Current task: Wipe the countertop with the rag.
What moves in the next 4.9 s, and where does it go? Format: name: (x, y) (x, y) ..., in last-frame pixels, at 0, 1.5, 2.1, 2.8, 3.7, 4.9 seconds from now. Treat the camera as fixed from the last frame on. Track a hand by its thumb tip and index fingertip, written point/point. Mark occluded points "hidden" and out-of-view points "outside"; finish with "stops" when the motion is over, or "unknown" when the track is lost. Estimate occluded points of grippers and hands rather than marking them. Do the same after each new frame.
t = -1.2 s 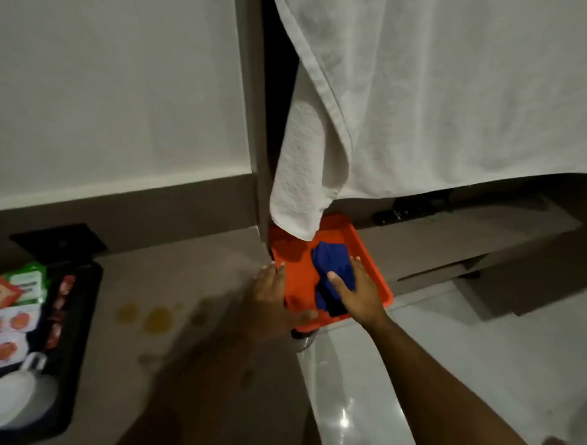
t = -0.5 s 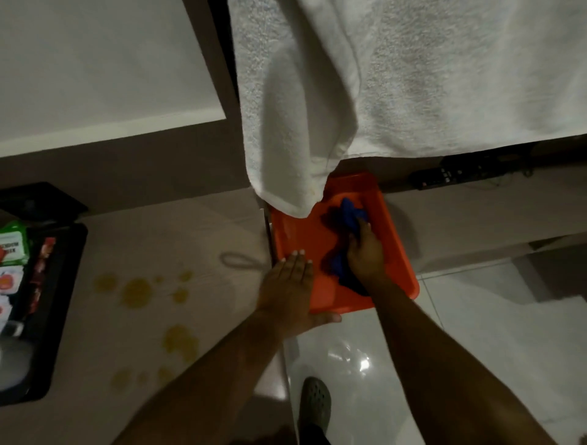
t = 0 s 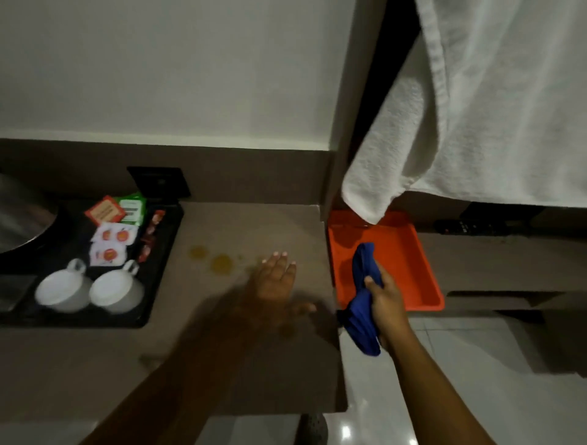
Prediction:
blue cloth rag: (363, 299) (204, 334) (251, 281) (257, 284) (267, 224) (313, 291)
left hand: (315, 300)/(285, 280) (89, 349)/(47, 333) (93, 350)/(49, 334) (101, 338)/(44, 334) (101, 335)/(43, 330) (99, 342)/(43, 337)
right hand: (366, 279)/(366, 260) (184, 334)/(197, 303) (236, 277)/(253, 257) (243, 289)/(240, 266) (253, 219)/(272, 210) (300, 291)/(320, 275)

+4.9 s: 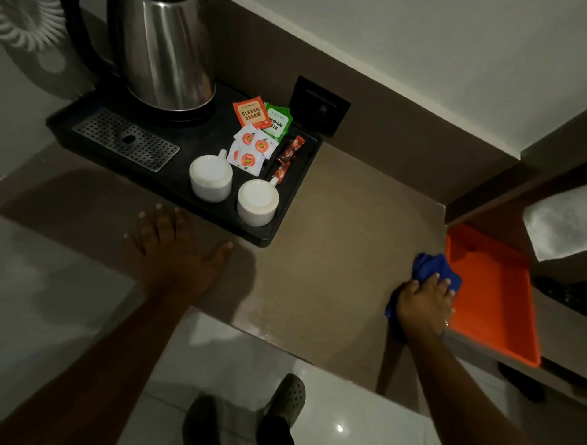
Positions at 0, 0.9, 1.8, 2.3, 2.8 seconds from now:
blue cloth rag: (426, 291) (377, 329) (396, 258) (394, 271) (556, 348)
left hand: (228, 244)/(174, 213) (230, 247)/(177, 213) (228, 245)/(177, 214) (248, 268)/(209, 234) (492, 337)/(485, 285)
right hand: (414, 285)/(436, 279) (361, 314)/(394, 315) (380, 245)/(405, 238) (411, 255)/(400, 252) (577, 343)/(567, 338)

